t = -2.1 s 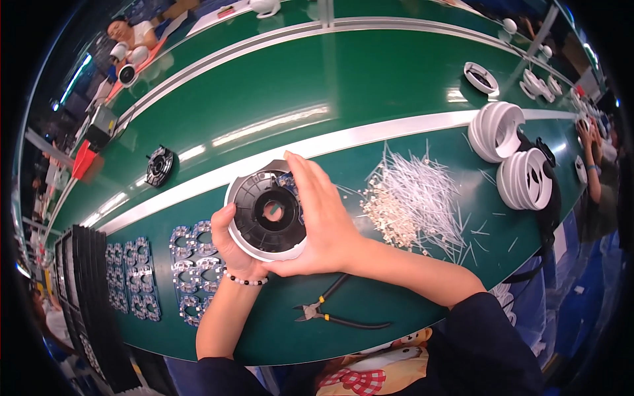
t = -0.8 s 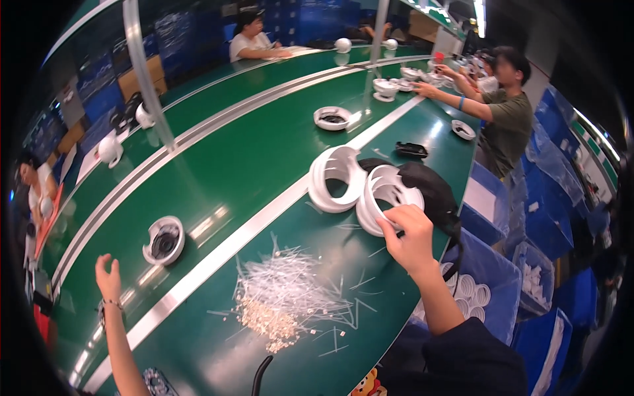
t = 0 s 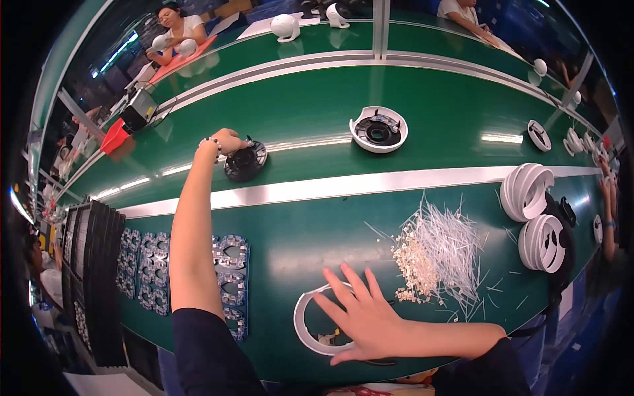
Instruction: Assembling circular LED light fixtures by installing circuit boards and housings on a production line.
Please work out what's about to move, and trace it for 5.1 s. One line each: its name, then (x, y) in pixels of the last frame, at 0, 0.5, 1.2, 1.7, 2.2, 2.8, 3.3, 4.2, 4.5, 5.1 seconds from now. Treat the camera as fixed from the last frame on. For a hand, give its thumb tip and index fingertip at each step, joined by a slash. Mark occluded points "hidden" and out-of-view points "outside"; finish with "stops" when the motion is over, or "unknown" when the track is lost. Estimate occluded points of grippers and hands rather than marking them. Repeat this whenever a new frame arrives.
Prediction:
black disc with circuit board: (246, 160) (263, 173) (302, 241) (305, 264) (297, 285) (299, 227) (324, 128) (377, 142) stops
white ring housing: (330, 319) (342, 271) (330, 244) (307, 270) (291, 289) (298, 232) (325, 126) (378, 142) stops
left hand: (250, 145)/(237, 138) (263, 182)/(254, 172) (276, 240)/(283, 222) (261, 270)/(302, 237) (245, 241)/(303, 239) (284, 188)/(318, 186) (318, 124)/(302, 124) (192, 242)/(194, 232) (196, 242)/(194, 239) (189, 234)/(188, 233)
right hand: (334, 358)/(318, 299) (341, 300)/(365, 218) (321, 272)/(350, 180) (309, 304)/(331, 204) (311, 319)/(300, 229) (337, 287)/(358, 214) (359, 352)/(341, 330) (350, 368)/(335, 344) (349, 365)/(333, 340) (348, 361)/(334, 336)

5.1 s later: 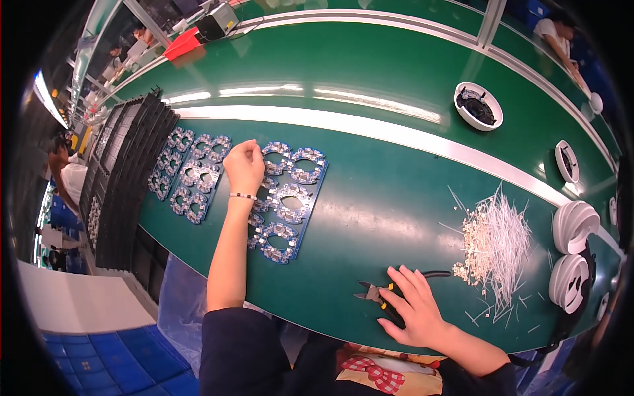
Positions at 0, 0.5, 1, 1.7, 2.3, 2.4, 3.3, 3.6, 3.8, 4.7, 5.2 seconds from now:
left hand: (257, 146)/(255, 145) (263, 146)/(259, 147) (342, 170)/(339, 167) (267, 153)/(271, 146) (270, 155)/(268, 152) (268, 154)/(265, 153) (276, 170)/(277, 164) (277, 167)/(277, 164) (272, 162)/(272, 159) (278, 158)/(280, 153) (307, 174)/(313, 168)

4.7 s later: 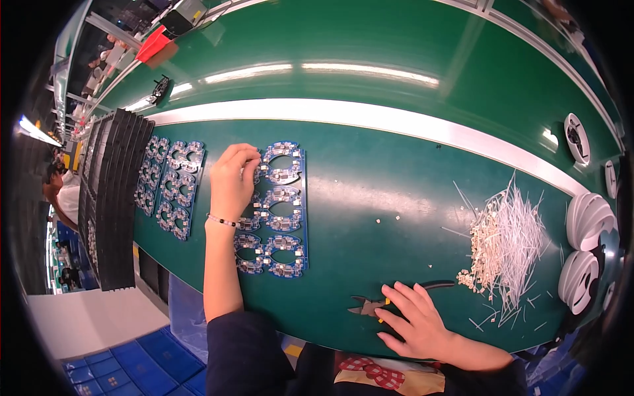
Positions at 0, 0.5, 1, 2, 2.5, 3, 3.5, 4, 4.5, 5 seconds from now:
left hand: (254, 159)/(255, 154) (285, 178)/(290, 172) (257, 171)/(260, 161) (260, 164)/(263, 154) (264, 158)/(261, 157) (268, 158)/(265, 156) (264, 155)/(260, 156) (292, 176)/(297, 168) (275, 166)/(275, 166) (311, 189)/(317, 175)

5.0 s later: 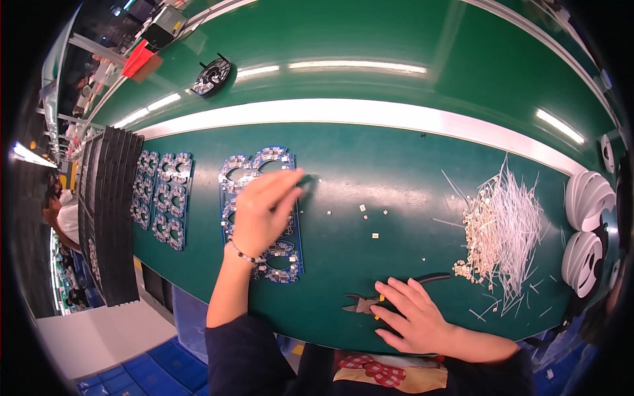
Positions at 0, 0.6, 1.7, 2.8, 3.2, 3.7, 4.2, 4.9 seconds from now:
black disc with circuit board: (212, 77) (212, 77) (212, 77) (212, 77) (212, 77) (300, 63) (262, 146) (298, 185)
white ring housing: (585, 264) (585, 264) (585, 264) (585, 264) (585, 264) (594, 266) (587, 261) (408, 281)
left hand: (296, 190)/(301, 175) (280, 171)/(276, 169) (282, 164)/(283, 160) (265, 165)/(262, 162) (321, 144)/(331, 129) (286, 52)/(281, 41) (231, 147)/(236, 127) (286, 206)/(258, 168)

